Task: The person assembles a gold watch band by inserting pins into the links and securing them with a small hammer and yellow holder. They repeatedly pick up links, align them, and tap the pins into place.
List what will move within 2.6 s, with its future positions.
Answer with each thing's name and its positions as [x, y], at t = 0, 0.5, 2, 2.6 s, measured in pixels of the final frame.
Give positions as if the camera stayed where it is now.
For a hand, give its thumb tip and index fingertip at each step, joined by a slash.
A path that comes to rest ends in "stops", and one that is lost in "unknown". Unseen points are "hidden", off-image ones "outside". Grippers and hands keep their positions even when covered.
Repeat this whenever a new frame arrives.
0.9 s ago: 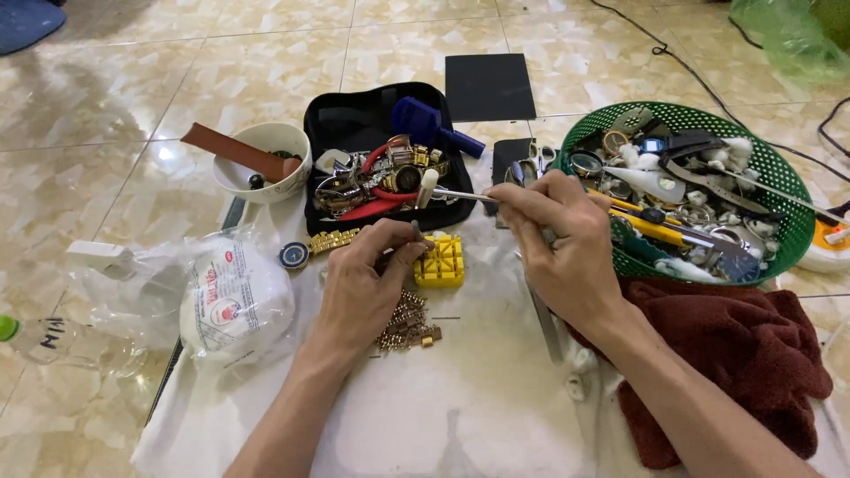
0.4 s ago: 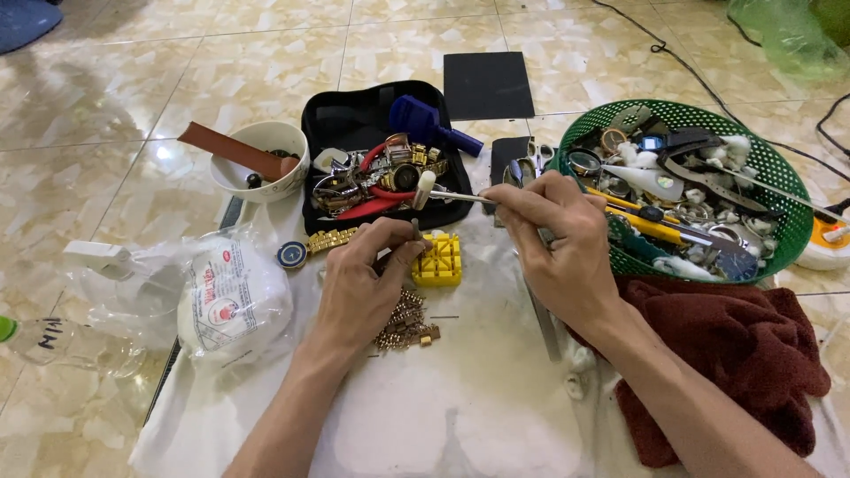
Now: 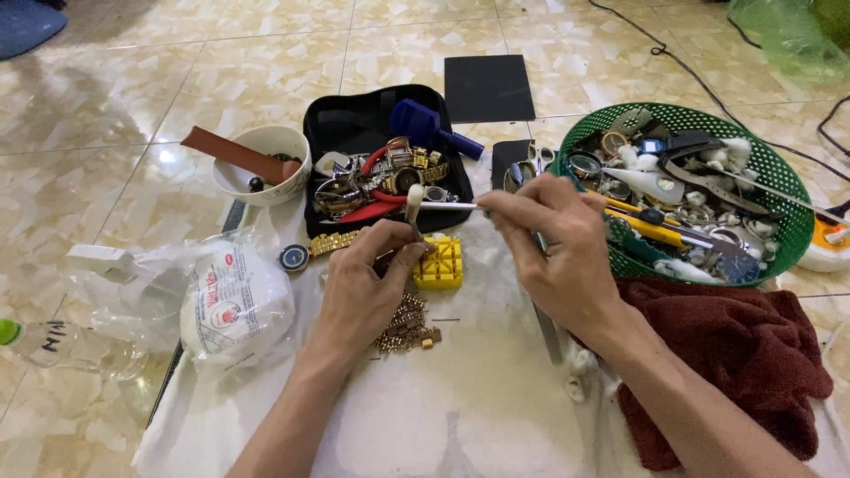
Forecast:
small watchmaker's hammer: [467, 206] [470, 198] [515, 248] [515, 248]
gold watch band segment: [425, 248] [424, 248] [389, 242] [375, 238]
thin metal pin punch: [416, 232] [415, 232] [363, 209] [346, 203]
left hand: [419, 244]/[422, 243] [421, 250]/[421, 247] [380, 217]/[388, 219] [360, 210]/[366, 212]
right hand: [499, 206]/[475, 195] [500, 200]/[482, 195] [410, 247]/[412, 253] [405, 314]/[412, 313]

